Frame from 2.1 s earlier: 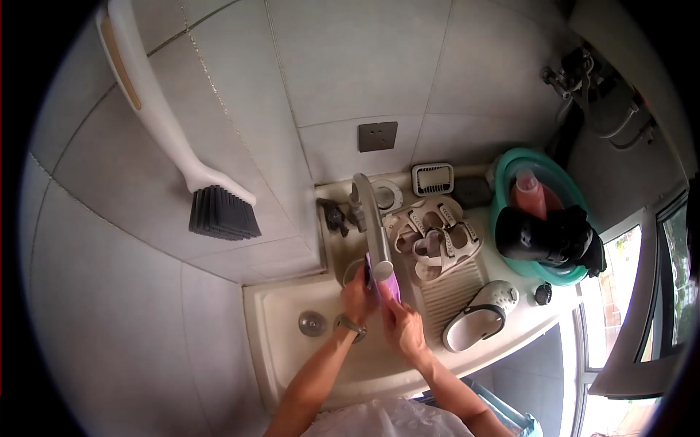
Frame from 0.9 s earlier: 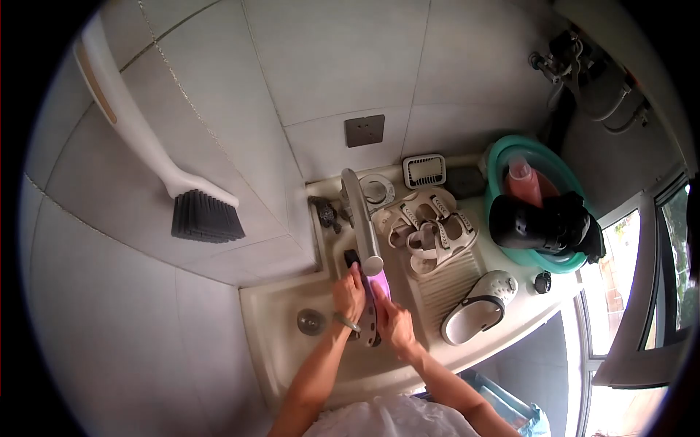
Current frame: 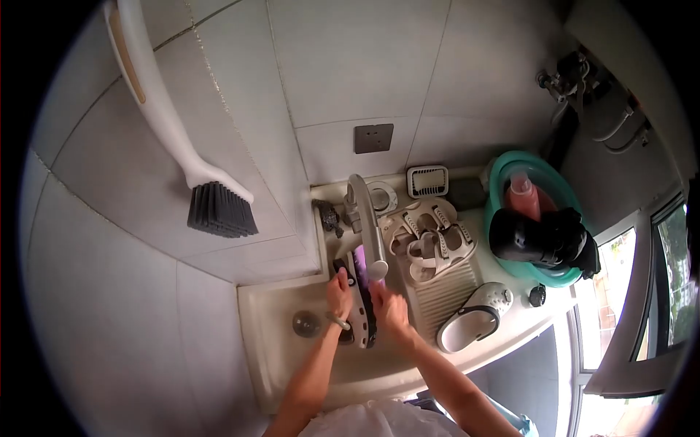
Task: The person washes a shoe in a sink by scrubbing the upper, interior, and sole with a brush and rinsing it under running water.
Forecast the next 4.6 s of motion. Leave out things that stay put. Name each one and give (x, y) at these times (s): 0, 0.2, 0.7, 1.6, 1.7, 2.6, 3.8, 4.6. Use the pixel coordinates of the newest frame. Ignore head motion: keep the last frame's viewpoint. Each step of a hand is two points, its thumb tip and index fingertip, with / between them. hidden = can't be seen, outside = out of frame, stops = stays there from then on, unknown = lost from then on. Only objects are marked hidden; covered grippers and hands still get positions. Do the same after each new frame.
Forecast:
white clog with navy sole: (358, 303) (366, 297) (360, 294) (339, 300) (339, 291) (356, 293) (353, 289) (363, 297)
purple scrub brush: (363, 271) (394, 276) (395, 256) (368, 270) (348, 300) (369, 277) (388, 261) (386, 288)
left hand: (346, 271)/(349, 281) (334, 273)/(345, 277) (340, 288)/(357, 281) (336, 289)/(357, 279) (328, 288)/(353, 282) (342, 283)/(371, 278) (337, 283)/(351, 275) (358, 284)/(368, 280)
right hand: (376, 294)/(373, 284) (386, 288)/(391, 271) (387, 277)/(393, 251) (374, 295)/(371, 284) (363, 315)/(359, 298) (377, 305)/(376, 285) (380, 284)/(386, 266) (388, 306)/(391, 283)

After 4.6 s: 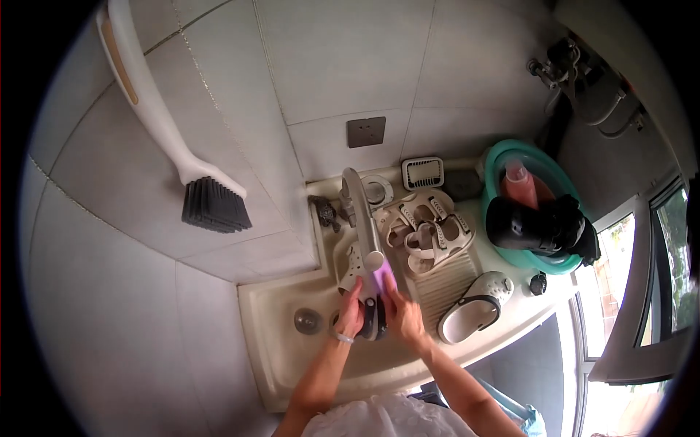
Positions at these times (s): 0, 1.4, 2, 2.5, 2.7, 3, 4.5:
purple scrub brush: (385, 281) (390, 303) (368, 284) (382, 262) (386, 277) (383, 286) (365, 298)
left hand: (356, 278)/(367, 273) (329, 293)/(332, 284) (368, 288)/(354, 261) (367, 296)/(351, 272) (367, 298)/(350, 274) (355, 293)/(332, 275) (351, 291)/(335, 273)
right hand: (388, 299)/(390, 275) (366, 281)/(376, 258) (377, 305)/(375, 284) (380, 278)/(380, 263) (386, 292)/(388, 272) (386, 302)/(387, 285) (367, 310)/(368, 289)

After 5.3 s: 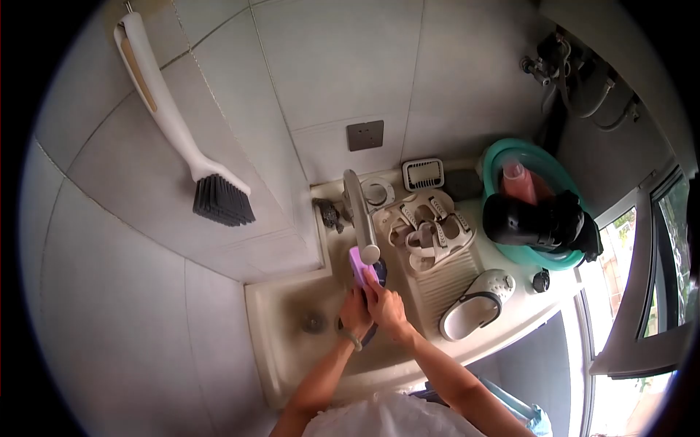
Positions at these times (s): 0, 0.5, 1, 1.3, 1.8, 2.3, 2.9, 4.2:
white clog with navy sole: (370, 295) (358, 283) (358, 283) (357, 284) (368, 283) (363, 280) (360, 288) (333, 312)
purple scrub brush: (363, 270) (384, 247) (358, 272) (369, 279) (394, 283) (404, 320) (391, 319) (391, 319)
left hand: (373, 298)/(361, 283) (365, 293)/(345, 273) (369, 291)/(346, 271) (370, 299)/(352, 276) (364, 317)/(374, 301) (359, 326)/(368, 315) (362, 339)/(353, 323) (310, 311)/(322, 294)
right hand: (368, 293)/(367, 275) (383, 266)/(386, 251) (373, 291)/(374, 272) (381, 293)/(381, 277) (397, 296)/(399, 282) (398, 329)/(400, 312) (382, 276)/(376, 272) (372, 229)/(369, 229)

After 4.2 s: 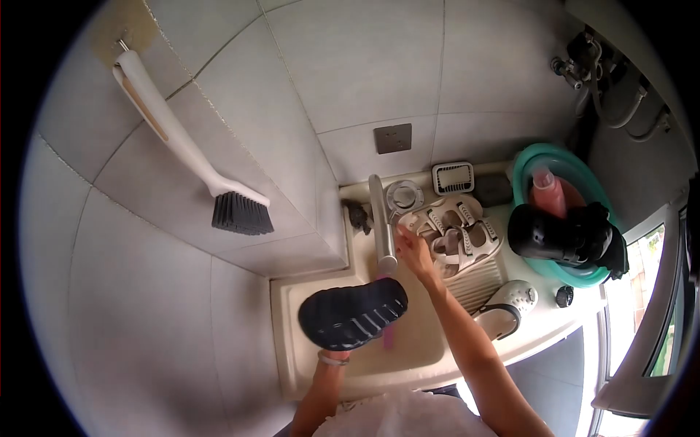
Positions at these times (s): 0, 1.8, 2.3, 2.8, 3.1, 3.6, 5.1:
white clog with navy sole: (352, 314) (349, 327) (364, 319) (367, 325) (379, 314) (481, 307) (501, 311)
white clog with navy sole: (504, 309) (504, 309) (504, 309) (498, 315) (514, 321) (534, 351) (375, 311)
left hand: (330, 312)/(343, 295) (338, 310)/(340, 306) (341, 304)/(350, 302) (348, 304)/(351, 317) (366, 316)/(364, 322) (469, 305)/(470, 308) (369, 345)/(356, 301)
right hand: (397, 234)/(395, 233) (429, 312)/(420, 305) (482, 321)/(477, 312) (503, 305)/(496, 309) (527, 325)/(512, 331) (546, 355)/(532, 363) (413, 333)/(405, 340)

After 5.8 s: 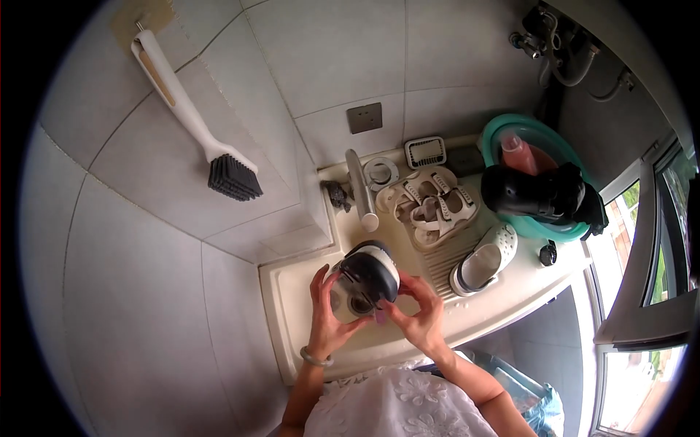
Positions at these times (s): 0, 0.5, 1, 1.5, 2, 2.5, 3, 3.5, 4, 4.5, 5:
white clog with navy sole: (367, 276) (363, 283) (355, 286) (356, 283) (356, 276) (370, 283) (380, 270) (370, 283) (363, 297) (358, 298) (358, 302)
left hand: (367, 313)/(335, 271) (350, 313)/(330, 271) (345, 313)/(324, 275) (349, 316)/(325, 274) (341, 345)/(324, 287) (345, 342)/(334, 294) (372, 306)/(351, 259) (365, 288)/(338, 250) (351, 306)/(326, 271) (339, 308)/(318, 278) (344, 313)/(328, 281)
right hand: (386, 304)/(396, 272) (375, 325)/(374, 305) (355, 322)/(362, 308) (366, 320)/(368, 307) (395, 282)/(390, 267) (391, 285)/(388, 273) (378, 304)/(380, 287) (382, 292)/(384, 278) (392, 268)/(387, 260) (373, 294)/(367, 270) (373, 305)/(361, 274)

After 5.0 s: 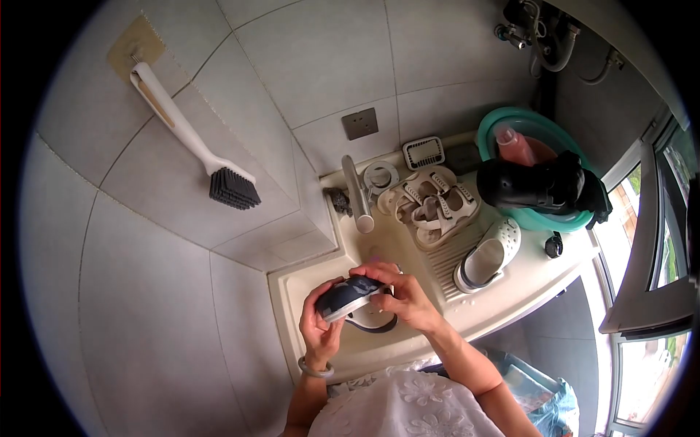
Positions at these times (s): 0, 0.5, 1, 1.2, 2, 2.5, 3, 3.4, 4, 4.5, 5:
white clog with navy sole: (357, 300) (357, 299) (356, 296) (347, 296) (348, 295) (350, 297) (352, 298) (352, 299) (346, 297) (347, 290) (369, 276)
purple scrub brush: (374, 259) (374, 259) (374, 259) (374, 259) (374, 259) (374, 259) (374, 259) (374, 259) (374, 259) (378, 277) (395, 263)
left hand: (344, 311)/(327, 282) (347, 305)/(332, 277) (346, 303)/(337, 283) (339, 304)/(329, 285) (341, 303)/(330, 286) (343, 303)/(333, 286) (344, 305)/(334, 287) (345, 305)/(334, 288) (337, 304)/(325, 287) (335, 299)/(322, 285) (359, 283)/(350, 269)
right hand: (370, 303)/(357, 274) (367, 292)/(360, 269) (374, 221)/(373, 215) (369, 189)/(373, 186) (375, 185)/(374, 191) (375, 186)/(373, 193) (375, 187)/(373, 193) (375, 188)/(373, 193) (383, 235)/(385, 239) (383, 293)/(387, 276) (408, 285)/(406, 274)

